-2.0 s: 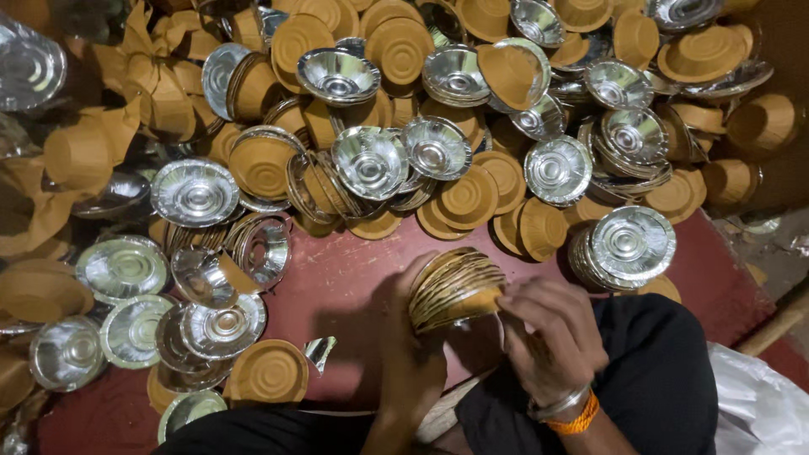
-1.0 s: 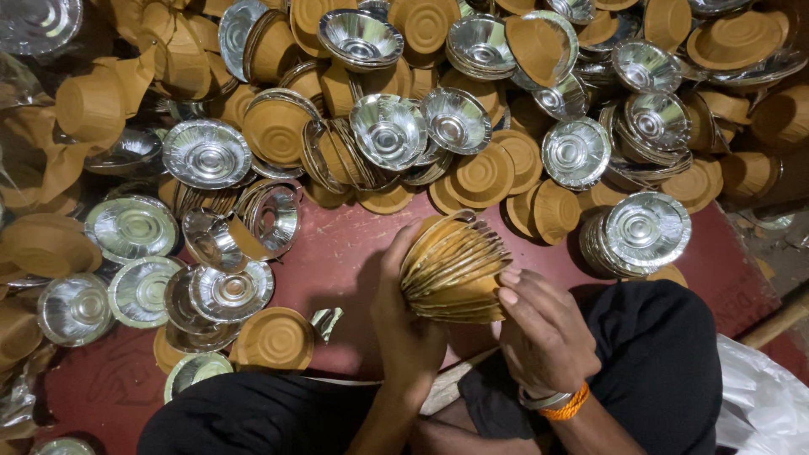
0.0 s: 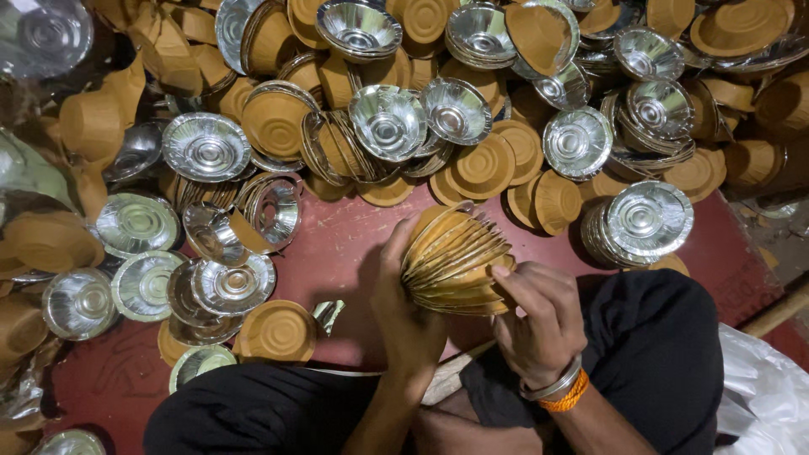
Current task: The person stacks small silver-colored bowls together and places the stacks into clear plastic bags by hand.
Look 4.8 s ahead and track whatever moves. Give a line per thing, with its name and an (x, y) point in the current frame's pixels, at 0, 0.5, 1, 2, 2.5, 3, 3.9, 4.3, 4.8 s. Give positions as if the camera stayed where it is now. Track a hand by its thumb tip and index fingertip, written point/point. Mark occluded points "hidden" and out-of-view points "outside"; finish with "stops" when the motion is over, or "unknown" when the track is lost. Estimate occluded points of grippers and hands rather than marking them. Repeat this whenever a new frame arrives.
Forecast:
short stack of silver and brown bowls: (456, 262) (457, 260) (457, 264) (478, 328) stops
single small silver bowl: hidden hidden hidden (382, 268) (357, 262) stops
clear plastic bag: hidden hidden hidden hidden (808, 389) (548, 295) (566, 325) (479, 312) (472, 330)
left hand: (439, 270)/(408, 218) (446, 273)/(410, 217) (450, 271)/(415, 221) (388, 263)/(366, 235) (485, 265)/(480, 241) (519, 298)/(513, 256) (545, 328)/(538, 320) (472, 270)/(468, 263) (461, 248)/(462, 274)
right hand: (504, 290)/(502, 267) (505, 281)/(500, 270) (501, 288)/(505, 256) (537, 326)/(545, 285) outside (576, 247)/(535, 235) (689, 389)/(727, 369) (494, 272)/(491, 266) (484, 289)/(484, 296)

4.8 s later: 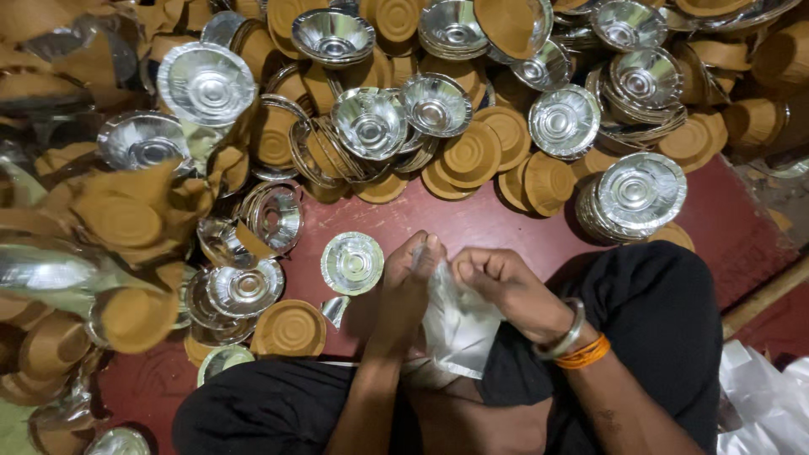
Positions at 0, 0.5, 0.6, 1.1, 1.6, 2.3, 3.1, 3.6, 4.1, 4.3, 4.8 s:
short stack of silver and brown bowls: (472, 315) (472, 315) (472, 315) (445, 294) (451, 241) (465, 297) (460, 298) (459, 261) hidden hidden hidden
single small silver bowl: (353, 263) (353, 263) (353, 263) (353, 263) (353, 263) (353, 263) (353, 263) (353, 263) (379, 264) (390, 265) (418, 267)
clear plastic bag: (455, 316) (483, 259) (470, 269) (447, 284) (447, 245) (466, 288) (457, 295) (457, 255) hidden hidden hidden
tall stack of silver and brown bowls: (633, 197) (633, 197) (633, 197) (633, 197) (633, 197) (633, 197) (633, 197) (633, 197) (633, 197) (633, 197) (639, 181)
left hand: (436, 238)/(441, 263) (438, 248)/(454, 261) (444, 250)/(453, 261) (405, 240)/(414, 250) (432, 239)/(431, 239) (458, 246)/(452, 253) (449, 244)/(446, 252) (437, 248)/(434, 254) unknown
right hand: (467, 276)/(467, 283) (499, 247)/(497, 217) (475, 277)/(477, 222) (510, 264)/(494, 244) (487, 268)/(477, 256) (472, 275)/(470, 259) (461, 258)/(455, 246) (469, 226)/(469, 217) outside outside (625, 161)/(652, 120)

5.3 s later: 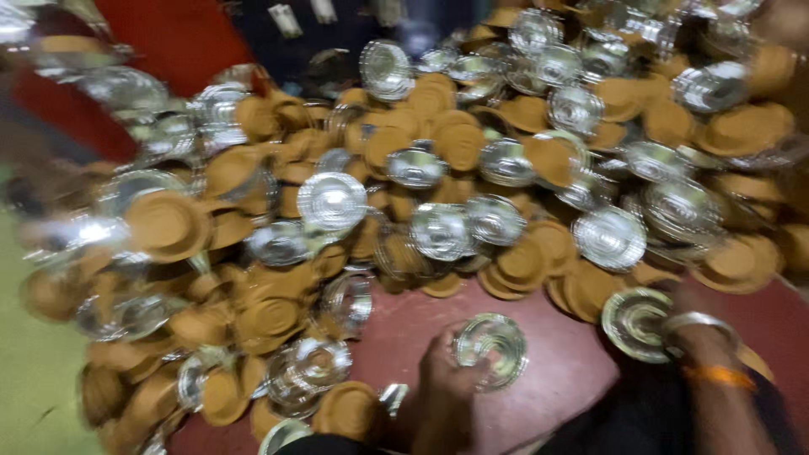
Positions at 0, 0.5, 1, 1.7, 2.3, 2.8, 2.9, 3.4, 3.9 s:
tall stack of silver and brown bowls: (640, 324) (522, 364) (504, 352) (503, 344) stops
left hand: (488, 355)/(473, 325) (476, 339)/(490, 329) (506, 351)/(487, 329) (503, 365)/(466, 308) (494, 354)/(458, 306) (504, 359)/(454, 305) (496, 356)/(453, 304) (495, 355)/(457, 304) (497, 358)/(460, 306)
right hand: (646, 324)/(650, 279) (536, 353)/(534, 328) (540, 348)/(550, 317) (555, 364)/(553, 359) (545, 366)/(540, 360) (551, 372)/(539, 354) (550, 373)/(539, 352) (544, 367)/(534, 344) (537, 367)/(533, 342)

